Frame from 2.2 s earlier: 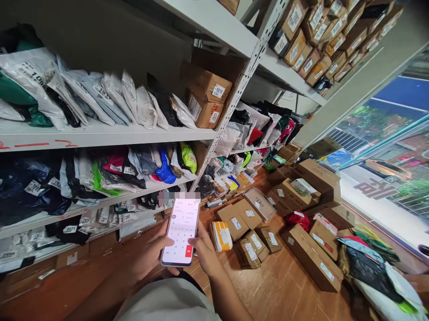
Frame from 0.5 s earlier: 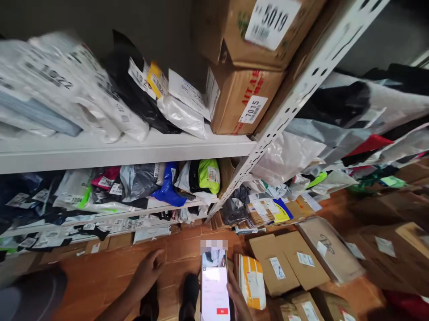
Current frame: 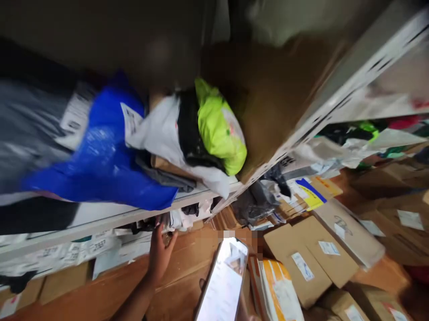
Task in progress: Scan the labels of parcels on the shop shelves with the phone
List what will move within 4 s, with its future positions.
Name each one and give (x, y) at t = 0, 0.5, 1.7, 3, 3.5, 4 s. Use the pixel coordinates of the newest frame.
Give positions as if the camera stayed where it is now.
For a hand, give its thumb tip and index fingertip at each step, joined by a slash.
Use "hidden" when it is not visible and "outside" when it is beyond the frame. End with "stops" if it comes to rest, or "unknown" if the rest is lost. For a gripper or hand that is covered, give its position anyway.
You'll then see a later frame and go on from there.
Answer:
light gray plastic parcel: hidden (178, 207) (178, 207) (175, 219) (169, 217) (165, 211)
left hand: (176, 232)/(167, 223) (189, 222)/(182, 212) unknown

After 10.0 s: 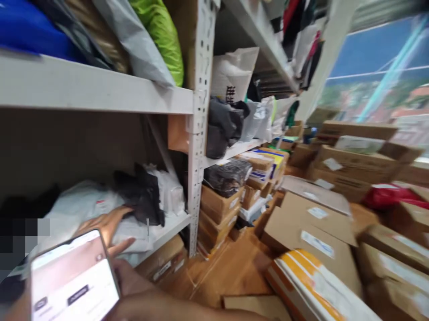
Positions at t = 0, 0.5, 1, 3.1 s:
smartphone: (72, 281) (71, 287) (107, 272) (117, 263)
light gray plastic parcel: (80, 212) (78, 210) (76, 216) (74, 218)
left hand: (128, 233)/(128, 209) (120, 217)/(125, 209) (111, 221)/(117, 207) (123, 226)/(130, 209)
right hand: outside/(83, 276) outside/(85, 271) (121, 277)/(116, 246) (130, 258)/(126, 237)

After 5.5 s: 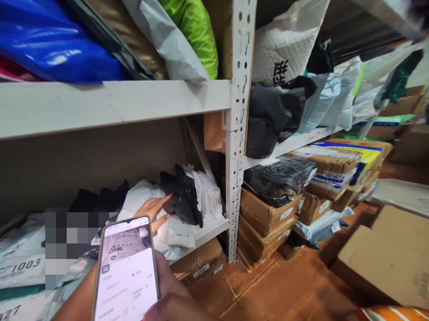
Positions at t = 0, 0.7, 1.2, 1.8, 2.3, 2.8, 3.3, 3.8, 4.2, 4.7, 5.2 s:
smartphone: (127, 275) (152, 252) (175, 236) (184, 233) (187, 230) (188, 230) (189, 229) (189, 226) (188, 226) (189, 226) (189, 230)
light gray plastic parcel: (139, 203) (139, 215) stops
black plastic parcel: (178, 196) (162, 181) (166, 182) (173, 184) stops
left hand: (165, 211)/(170, 196) (182, 201)/(178, 194) unknown
right hand: outside/(131, 255) (167, 285)/(155, 221) (184, 249)/(174, 214) (193, 245)/(187, 213) (195, 240)/(188, 212) (195, 241)/(188, 212) (195, 239)/(189, 211) (196, 235)/(189, 209) (195, 236)/(189, 210) (195, 237)/(190, 212) (194, 242)/(190, 214)

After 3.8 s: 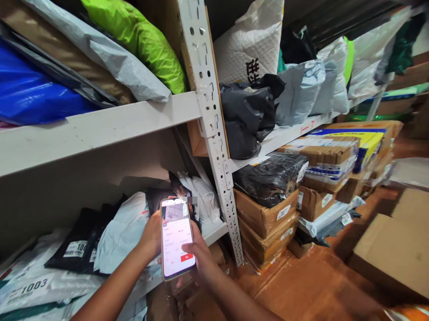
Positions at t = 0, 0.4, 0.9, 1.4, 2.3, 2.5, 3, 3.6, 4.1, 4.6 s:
smartphone: (178, 237) (177, 237) (178, 237) (179, 240) (178, 237) (175, 236) (176, 241) (173, 251) stops
black plastic parcel: (158, 195) (158, 195) (158, 195) (158, 196) (159, 195) (160, 193) (154, 198) (151, 197) stops
left hand: (177, 223)/(176, 229) (177, 221)/(176, 229) (176, 221)/(177, 229) (175, 221)/(177, 227) (169, 213)/(167, 208) (170, 211)/(165, 205) (157, 218)/(162, 222) (157, 219)/(155, 221) (157, 223)/(155, 225) (158, 223)/(155, 228)
right hand: (182, 247)/(179, 219) (182, 247)/(180, 220) (182, 248)/(181, 221) (183, 253)/(182, 224) (182, 249)/(180, 221) (180, 249)/(177, 220) (182, 254)/(179, 223) (178, 268)/(176, 227) (175, 270)/(175, 228) (175, 268)/(175, 228)

